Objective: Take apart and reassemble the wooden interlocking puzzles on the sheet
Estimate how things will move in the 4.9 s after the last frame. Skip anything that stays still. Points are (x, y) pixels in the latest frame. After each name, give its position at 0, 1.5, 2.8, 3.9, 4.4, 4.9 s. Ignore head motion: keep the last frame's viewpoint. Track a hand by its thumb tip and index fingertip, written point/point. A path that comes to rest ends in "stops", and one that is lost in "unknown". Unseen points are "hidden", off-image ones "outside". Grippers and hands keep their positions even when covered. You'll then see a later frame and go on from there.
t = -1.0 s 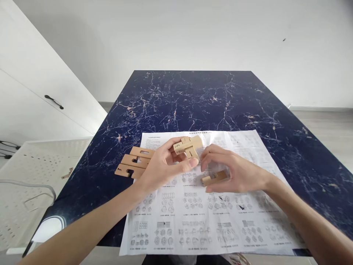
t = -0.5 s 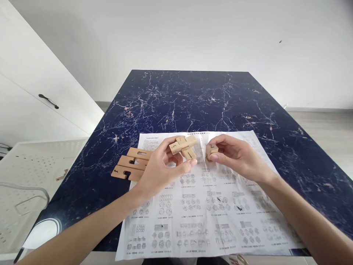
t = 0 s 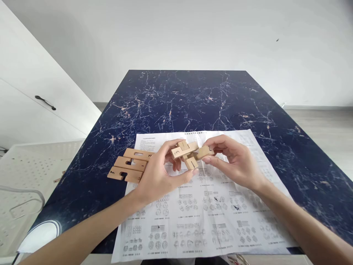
pale wooden burr puzzle (blocks 1 and 3): (185, 153) (190, 162) (225, 123) (255, 136) stops
pale notched wooden block marked 2: (203, 152) (199, 163) (226, 121) (257, 135) stops
flat slotted wooden slat marked 2: (138, 155) (138, 155) (138, 155) (138, 155) (139, 156) (151, 156)
flat notched wooden slat marked 1: (131, 164) (131, 164) (131, 164) (131, 164) (129, 167) (142, 172)
flat notched wooden slat marked 3: (125, 175) (125, 175) (125, 175) (125, 175) (123, 178) (141, 184)
left hand: (197, 170)/(188, 145) (201, 182)/(200, 150) (196, 167)/(190, 147) (192, 170)/(195, 169) (135, 182)/(132, 149) (151, 185)/(146, 158)
right hand: (202, 159)/(203, 149) (199, 169)/(194, 160) (227, 124)/(224, 135) (202, 140)/(205, 155) (198, 148)/(203, 162) (197, 152)/(202, 164)

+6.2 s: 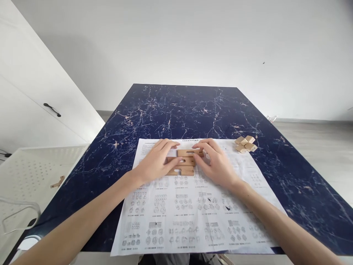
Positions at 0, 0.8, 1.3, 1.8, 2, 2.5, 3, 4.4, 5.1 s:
flat slotted wooden slat marked 2: (190, 153) (189, 151) (191, 151) (196, 148) (198, 144) (198, 137) (197, 139) (190, 146) (185, 150)
flat notched wooden slat marked 3: (180, 171) (182, 172) (182, 172) (183, 172) (186, 174) (188, 151) stops
left hand: (183, 159)/(183, 148) (178, 154)/(171, 162) (177, 154)/(170, 156) (188, 180)/(177, 170) (189, 180)/(178, 176) (185, 154)/(188, 164) (183, 152)/(187, 160) (184, 154)/(186, 163) (184, 154)/(184, 164)
right hand: (196, 154)/(193, 151) (196, 155)/(192, 150) (196, 154)/(195, 150) (199, 151)/(198, 152) (202, 147)/(202, 151) (205, 145)/(197, 142) (202, 151)/(195, 139) (199, 159)/(189, 141) (197, 162)/(184, 145)

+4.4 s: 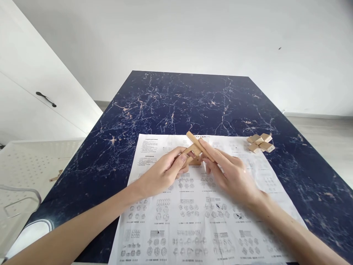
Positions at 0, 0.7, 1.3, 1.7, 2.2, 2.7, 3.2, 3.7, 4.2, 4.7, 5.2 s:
flat slotted wooden slat marked 2: (200, 146) (194, 151) (194, 152) (193, 150) (194, 149) (195, 148) (175, 131) (172, 133) (178, 139) (180, 141) (195, 154)
flat notched wooden slat marked 1: (192, 161) (192, 161) hidden hidden hidden hidden (189, 160) (192, 154) (198, 149) (197, 151) (193, 153)
flat notched wooden slat marked 3: (191, 152) (193, 152) (195, 154) (196, 153) (196, 152) (195, 152) (174, 134) (170, 135) (182, 141) (185, 143) (191, 153)
left hand: (192, 155)/(193, 165) (192, 155)/(190, 166) (198, 160)/(196, 174) (200, 161)/(200, 170) (200, 160)/(199, 169) (198, 159)/(200, 168) (178, 140)/(180, 148) (172, 133)/(174, 147) (181, 142)/(178, 160) (185, 147)/(182, 162) (189, 154)/(189, 171)
right hand: (208, 161)/(198, 140) (205, 164)/(192, 145) (203, 160)/(193, 151) (204, 157)/(196, 149) (207, 155)/(194, 148) (205, 157)/(196, 146) (191, 164)/(188, 156) (200, 156)/(198, 160) (208, 155)/(202, 159) (207, 155)/(204, 157) (204, 155)/(201, 156)

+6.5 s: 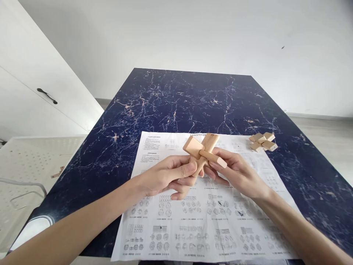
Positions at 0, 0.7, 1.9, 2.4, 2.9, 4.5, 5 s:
flat slotted wooden slat marked 2: (210, 158) (213, 156) (276, 160) stops
flat notched wooden slat marked 1: (199, 151) (204, 147) (279, 165) stops
flat notched wooden slat marked 3: (202, 155) (207, 150) (278, 163) stops
left hand: (201, 166)/(199, 179) (198, 158)/(194, 173) (194, 154)/(192, 158) (180, 150)/(174, 161) (141, 201)/(138, 197) (152, 204)/(147, 200) unknown
right hand: (208, 159)/(202, 168) (208, 159)/(204, 164) (290, 199)/(273, 199) (263, 208)/(252, 215) (271, 214)/(256, 218) (258, 199)/(246, 204) (247, 197)/(237, 201)

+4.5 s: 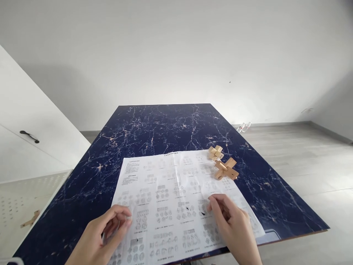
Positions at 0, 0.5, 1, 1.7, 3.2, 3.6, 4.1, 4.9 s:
pale wooden burr puzzle (blocks 1 and 3): (216, 153) (216, 153) (216, 153) (213, 154) (164, 180) (160, 171) (164, 177) (165, 176)
pale notched wooden block marked 2: (217, 152) (217, 152) (217, 152) (214, 153) (164, 178) (160, 170) (164, 175) (165, 174)
right hand: (211, 199)/(209, 207) (207, 201)/(206, 208) (189, 175)/(187, 171) (213, 149)/(211, 150) (164, 176)/(163, 175) (161, 178)/(161, 180) (166, 176)/(166, 181) (168, 175)/(170, 179)

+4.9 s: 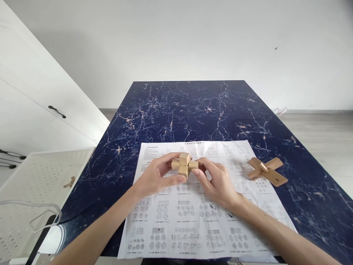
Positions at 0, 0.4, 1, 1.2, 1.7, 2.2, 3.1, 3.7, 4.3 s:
pale wooden burr puzzle (blocks 1 and 3): (185, 165) (182, 158) (182, 162) (183, 163) (186, 167) (187, 169) (189, 167) (188, 165) (188, 168)
pale notched wooden block marked 2: (185, 163) (185, 157) (184, 156) (185, 157) (188, 160) (189, 162) (184, 171) (184, 169) (170, 146)
left hand: (186, 179)/(190, 157) (180, 167)/(187, 153) (187, 176)/(186, 153) (189, 176)/(187, 154) (189, 184)/(191, 154) (192, 187)/(194, 152) (185, 177)/(191, 156) (184, 174)/(191, 154) (168, 151)/(172, 139)
right hand: (192, 168)/(194, 172) (187, 172)/(189, 168) (191, 168)/(189, 164) (193, 168)/(190, 163) (193, 174)/(201, 182) (194, 169)/(211, 193) (190, 178)/(208, 190) (190, 176)/(208, 188) (193, 179)/(211, 190)

